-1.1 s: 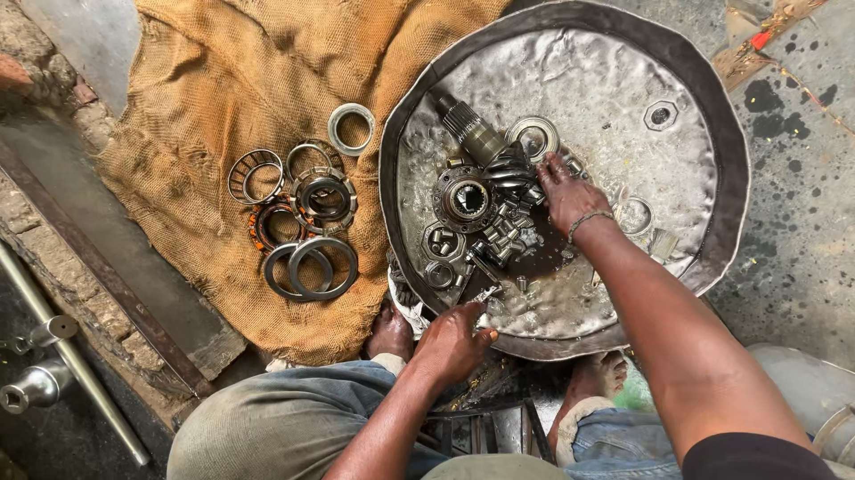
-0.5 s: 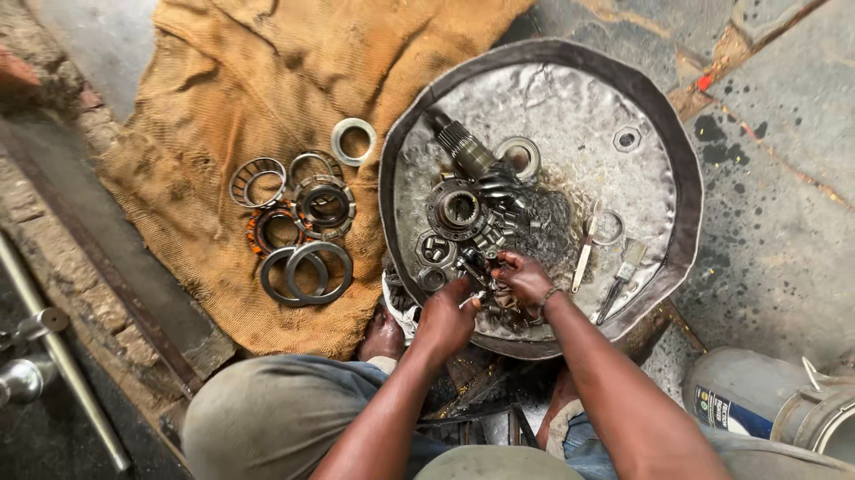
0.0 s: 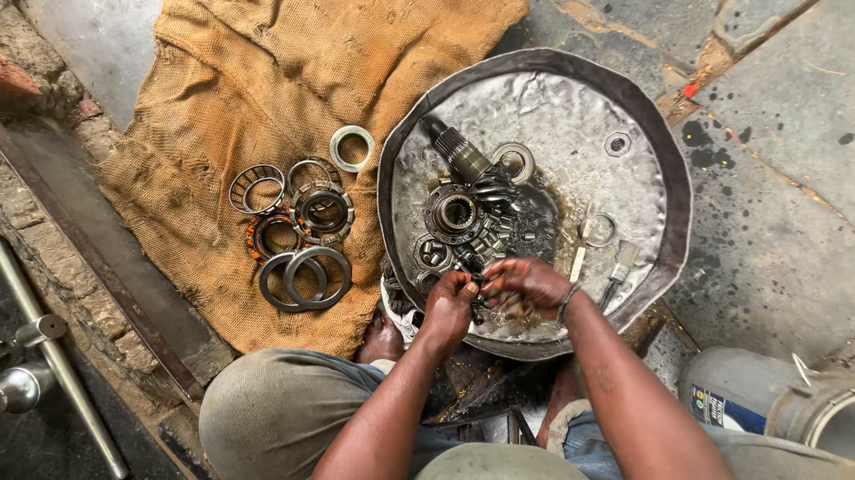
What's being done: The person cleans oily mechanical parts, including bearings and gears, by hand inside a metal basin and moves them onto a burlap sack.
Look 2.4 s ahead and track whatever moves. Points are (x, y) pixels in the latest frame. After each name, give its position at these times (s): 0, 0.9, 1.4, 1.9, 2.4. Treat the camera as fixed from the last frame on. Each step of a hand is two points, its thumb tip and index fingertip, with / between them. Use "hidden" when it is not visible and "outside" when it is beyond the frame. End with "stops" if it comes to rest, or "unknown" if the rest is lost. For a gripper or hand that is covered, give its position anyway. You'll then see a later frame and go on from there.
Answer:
small steel bolt: (477, 280) (479, 275) (488, 261) (510, 252) hidden
left hand: (474, 282)/(477, 284) (479, 281)/(473, 271) (478, 253)/(486, 256) (502, 259)/(499, 257) (503, 260)/(514, 258)
right hand: (496, 280)/(485, 270) (549, 257)/(534, 230) (541, 239)/(529, 220) (518, 246)/(523, 248) (516, 277)/(527, 261)

